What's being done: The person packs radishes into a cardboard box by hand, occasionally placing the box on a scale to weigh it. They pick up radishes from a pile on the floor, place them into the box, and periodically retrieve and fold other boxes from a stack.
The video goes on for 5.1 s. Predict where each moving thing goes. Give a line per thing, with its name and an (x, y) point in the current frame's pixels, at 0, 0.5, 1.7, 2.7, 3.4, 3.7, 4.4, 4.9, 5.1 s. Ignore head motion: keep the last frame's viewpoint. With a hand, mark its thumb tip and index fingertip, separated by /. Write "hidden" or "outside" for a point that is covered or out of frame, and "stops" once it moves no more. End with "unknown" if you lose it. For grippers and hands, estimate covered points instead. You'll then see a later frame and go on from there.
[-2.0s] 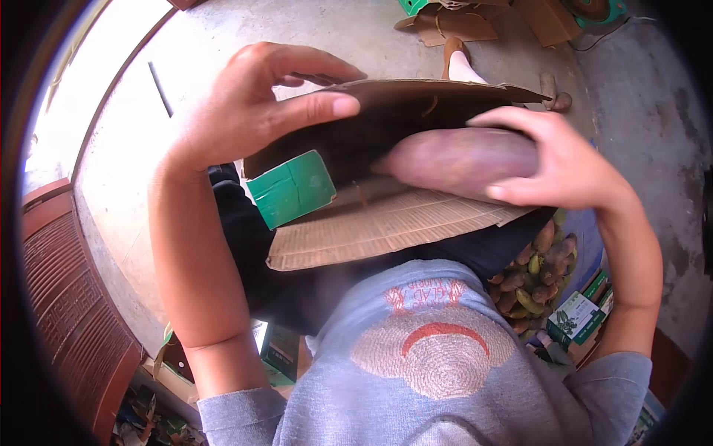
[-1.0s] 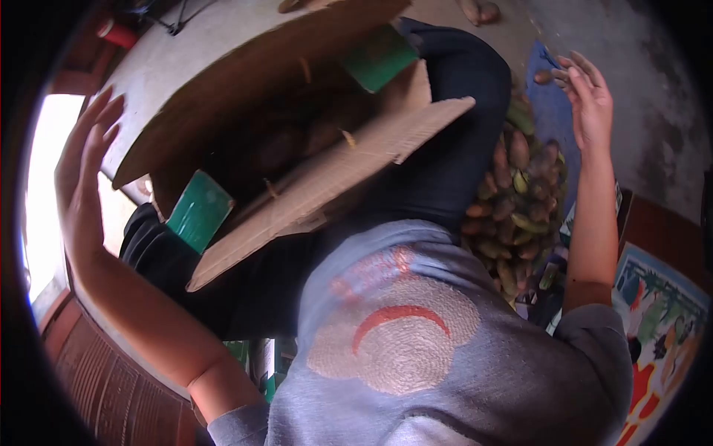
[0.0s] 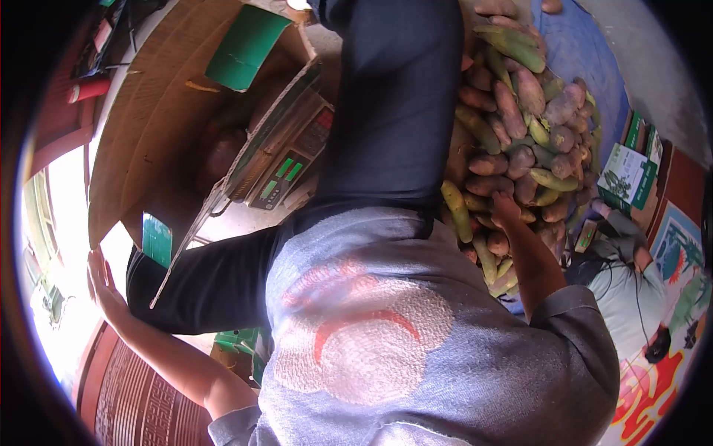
large green radish: hidden hidden (264, 19) (224, 101) stops
left hand: (88, 264)/(90, 253) (89, 266)/(89, 254) (87, 209)/(93, 186) (63, 244)/(62, 207) (100, 259)/(100, 242) (102, 270)/(102, 258) (99, 268)/(101, 254) (64, 265)/(64, 240) (55, 243)/(54, 207)

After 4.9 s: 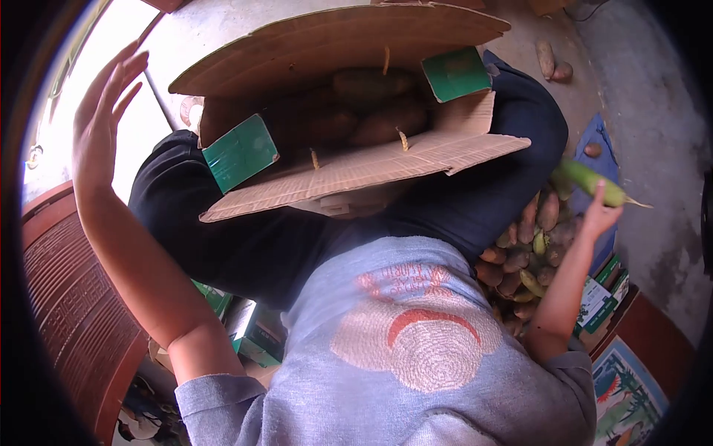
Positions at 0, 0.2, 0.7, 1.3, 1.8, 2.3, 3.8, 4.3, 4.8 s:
green cardboard radish box: (345, 111) (345, 111) (345, 111) (345, 111) (345, 111) (345, 111) (206, 86) (114, 207) (166, 288)
slender light green radish with long root: (590, 182) (642, 139) (393, 78) (313, 97) (313, 97) (313, 97) (313, 97) (131, 193) hidden
left hand: (116, 70)/(132, 48) (156, 22)/outside (233, 65)/(241, 51) (168, 44)/(207, 30) (132, 42)/(162, 26) (134, 47)/(160, 34) (119, 71)/(110, 76) (72, 229)/(70, 232) (122, 322)/(126, 323)
right hand: (603, 180)/(614, 191) (667, 166)/(667, 159) (359, 73)/(388, 22) (601, 142)/(613, 128) (604, 165)/(609, 154) (613, 169)/(608, 155) (279, 39)/(236, 35) (130, 217)/(131, 215) (104, 231)/(103, 233)

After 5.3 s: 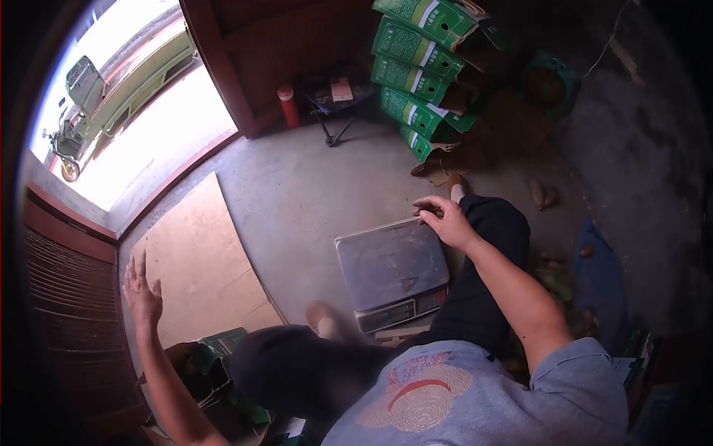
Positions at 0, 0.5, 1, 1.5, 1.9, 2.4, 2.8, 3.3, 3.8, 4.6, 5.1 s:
green cardboard box with torn flap: (432, 17) (432, 17) (432, 17) (432, 14) (441, 20) (387, 159) (403, 202) (413, 248) (415, 251) (418, 259) (418, 259)
left hand: (152, 285)/(141, 251) (336, 185)/(331, 147) (349, 175)/(350, 149) (345, 152)/(356, 136) (292, 156)/(288, 125) (321, 185)/(260, 141) (326, 220)/(325, 187) (379, 273)/(385, 254) (358, 224)/(356, 219) (370, 226)/(369, 195) (540, 391)/(555, 442)
right hand: (422, 213)/(415, 205) (520, 93)/(519, 84) (505, 43)/(502, 48) (495, 28)/(496, 28) (546, 28)/(543, 19) (459, 87)/(443, 78) (504, 176)/(483, 169) (513, 234)/(502, 231) (513, 244)/(505, 238) (516, 253)/(516, 231) (561, 281)/(565, 272)

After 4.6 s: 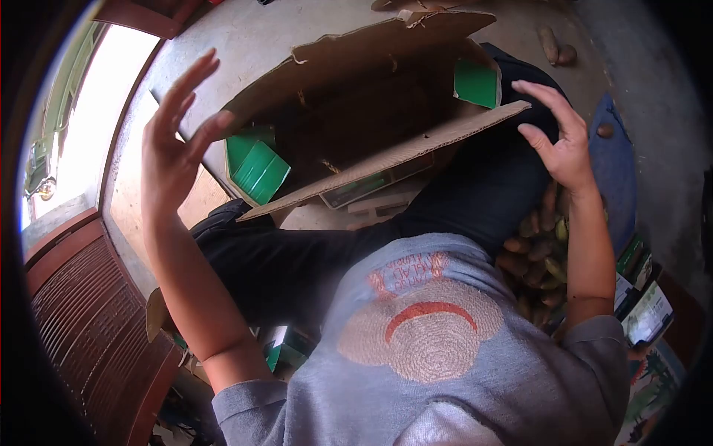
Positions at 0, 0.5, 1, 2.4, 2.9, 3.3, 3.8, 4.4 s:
green cardboard box with torn flap: (362, 120) (362, 120) (362, 120) (362, 120) (362, 120) (362, 120) (369, 125) (369, 140)
tapered green radish: hidden hidden hidden hidden hidden (643, 114) (357, 117) hidden
right hand: (523, 123)/(525, 86) (580, 167)/(587, 158) (531, 230)/(536, 223) (500, 223)/(510, 205) (515, 197)/(532, 191) (634, 124)/(644, 115) (407, 102)/(393, 77) (315, 148)/(297, 138)

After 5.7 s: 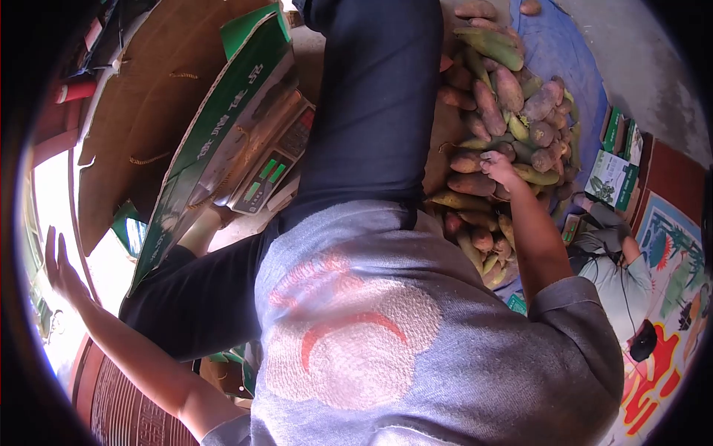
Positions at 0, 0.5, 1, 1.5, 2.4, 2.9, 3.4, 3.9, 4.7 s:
green cardboard box with torn flap: (195, 134) (195, 134) (195, 134) (195, 134) (195, 134) (207, 156) (216, 149) (199, 138) (199, 138)
long purple radish: (488, 107) (488, 107) (484, 102) (469, 103) (89, 174) hidden hidden hidden hidden
left hand: (56, 238)/(52, 229) (70, 280)/(68, 272) (81, 284)/(80, 276) (62, 269)/(61, 260) (91, 189)/(88, 167) (91, 195)/(97, 192) (92, 195)/(93, 179) (52, 219)/(55, 193) (84, 273)/(83, 263)
right hand: (480, 163)/(481, 157) (488, 119)/(500, 109) (481, 128)/(500, 112) (465, 123)/(481, 123) (121, 148)/(122, 82) (175, 173)/(168, 164) (174, 157)/(170, 161) outside (427, 73)/(431, 49)

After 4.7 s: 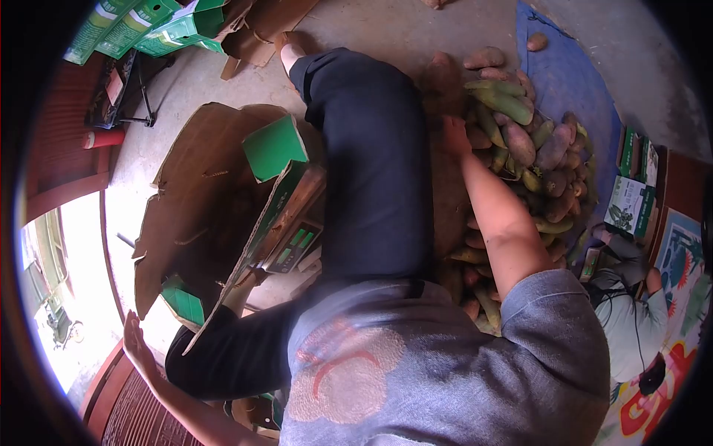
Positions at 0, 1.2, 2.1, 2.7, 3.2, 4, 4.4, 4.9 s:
green cardboard box with torn flap: (228, 212) (228, 212) (228, 212) (244, 233) (250, 233) (229, 216) stops
thick dark purple radish: (443, 87) hidden (127, 268) (244, 203) hidden hidden hidden hidden
left hand: (131, 321)/(128, 311) (123, 323)/(119, 312) outside (209, 339)/(198, 316) (210, 337)/(201, 316) (90, 333)/(83, 323) (92, 322)/(85, 313) (114, 333)/(111, 326)
right hand: (440, 138)/(442, 114) (436, 118)/(439, 99) (166, 278)/(102, 248) (264, 207)/(236, 179) (235, 231)/(228, 210) (462, 134)/(465, 120) (431, 222)/(429, 208) (510, 149)/(536, 134)

